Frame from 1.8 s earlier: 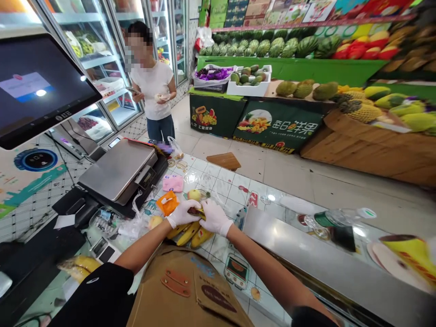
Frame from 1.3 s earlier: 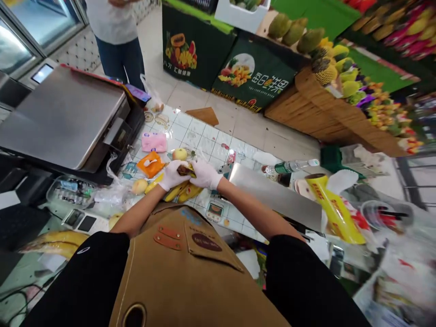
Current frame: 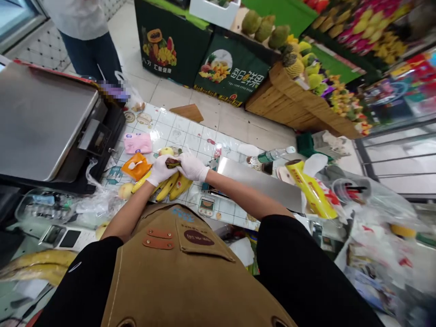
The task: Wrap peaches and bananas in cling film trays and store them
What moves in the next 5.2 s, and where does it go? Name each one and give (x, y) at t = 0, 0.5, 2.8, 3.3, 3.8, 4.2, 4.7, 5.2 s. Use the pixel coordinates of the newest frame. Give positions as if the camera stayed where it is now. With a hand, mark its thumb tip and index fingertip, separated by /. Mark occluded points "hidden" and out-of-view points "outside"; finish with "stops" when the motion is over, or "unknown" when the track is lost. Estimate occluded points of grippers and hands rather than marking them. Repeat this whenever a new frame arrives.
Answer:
small banana cluster: (179, 186) (180, 184) (195, 163) (199, 156) (218, 193) (242, 204) (275, 228) (278, 221)
large banana bunch: (158, 183) (159, 182) (154, 173) stops
left hand: (178, 168)/(175, 162) (177, 166)/(174, 160) (190, 166)/(193, 156) (189, 167)/(186, 152) (228, 192)/(228, 173) (252, 201)/(250, 192) (290, 230)/(285, 222) (289, 213)/(273, 204)
right hand: (176, 167)/(176, 163) (175, 166)/(178, 162) (219, 146)/(214, 130) (193, 164)/(189, 158) (219, 208)/(216, 185) (247, 214)/(246, 205) (287, 238)/(283, 237) (319, 246)/(310, 243)

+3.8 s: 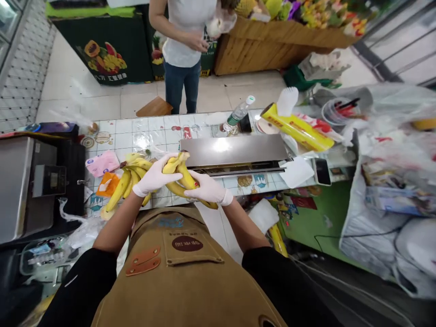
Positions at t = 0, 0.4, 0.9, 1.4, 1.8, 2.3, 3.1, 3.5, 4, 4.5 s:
small banana cluster: (182, 179) (205, 181) (251, 188) (253, 180) (230, 160) (230, 153) stops
left hand: (182, 176)/(180, 157) (206, 174)/(201, 167) (259, 186)/(252, 179) (252, 169)/(236, 167) (219, 145)/(207, 143) (224, 147)/(211, 144) (182, 165)/(183, 168) (202, 173)/(196, 179) (199, 172)/(200, 180) (198, 174)/(202, 182)
right hand: (184, 194)/(178, 172) (211, 188)/(210, 179) (266, 193)/(263, 193) (312, 185)/(305, 185) (275, 183)/(267, 174) (251, 140)/(244, 142) (274, 156)/(268, 163) (247, 169)/(247, 176) (250, 168)/(248, 174) (263, 172)/(259, 178)

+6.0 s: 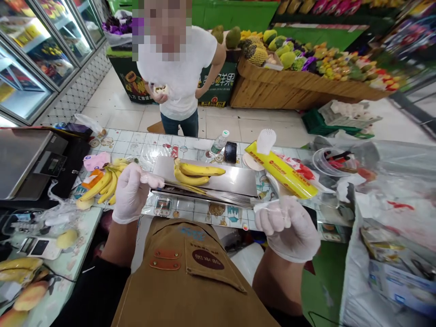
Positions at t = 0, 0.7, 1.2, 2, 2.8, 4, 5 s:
sheet of cling film: (204, 197) (210, 145) (202, 149) (195, 167) (196, 174) stops
left hand: (134, 172)/(141, 183) (176, 129)/(178, 137) (187, 144)/(189, 145) (179, 156)/(178, 160) (173, 175)/(174, 165) (173, 177)/(176, 164) (181, 172)/(178, 165)
right hand: (292, 209)/(287, 228) (269, 134)/(260, 147) (219, 135)/(218, 143) (206, 156)/(210, 162) (221, 172)/(208, 167) (205, 183)/(207, 182) (203, 186)/(203, 179)

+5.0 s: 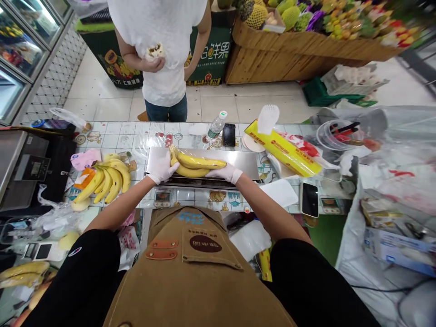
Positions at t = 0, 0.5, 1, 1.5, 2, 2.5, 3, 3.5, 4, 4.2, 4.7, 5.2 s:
small banana cluster: (195, 165) (196, 170) (195, 177) (197, 202) (197, 199) (197, 199) (196, 199) (197, 199) (204, 210) (222, 196) (189, 184) (83, 207)
sheet of cling film: (195, 165) (196, 170) (195, 177) (197, 198) (197, 197) (197, 198) (195, 198) (197, 198) (204, 208) (221, 196) (189, 184) (87, 206)
right hand: (201, 176)/(201, 169) (205, 174)/(203, 166) (208, 166)/(208, 172) (213, 194)/(210, 192) (212, 196)/(208, 188) (210, 199)/(209, 194) (205, 199)/(207, 197) (206, 199)/(207, 196) (218, 199)/(215, 198) (241, 191)/(233, 185) (206, 177)/(206, 169) (120, 188)/(119, 183)

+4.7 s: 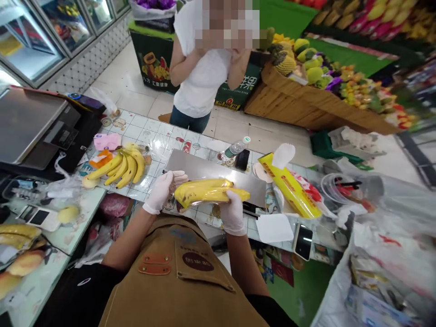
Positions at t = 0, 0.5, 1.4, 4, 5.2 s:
small banana cluster: (206, 192) (88, 179) (50, 265) hidden hidden
sheet of cling film: (206, 192) (88, 179) (50, 265) hidden hidden
left hand: (176, 168)/(184, 173) (84, 196)/(96, 175) outside/(1, 289) unknown
right hand: (226, 190)/(226, 183) (154, 177)/(147, 171) unknown

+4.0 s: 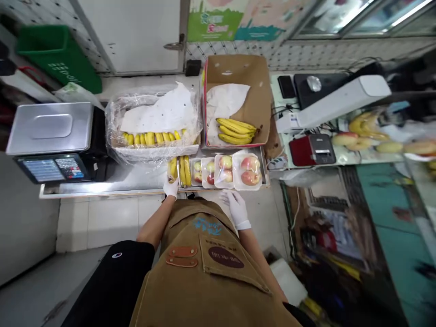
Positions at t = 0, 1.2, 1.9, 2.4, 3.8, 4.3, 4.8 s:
right hand: (226, 189)/(223, 191) (398, 262)/(360, 242) outside outside outside outside outside

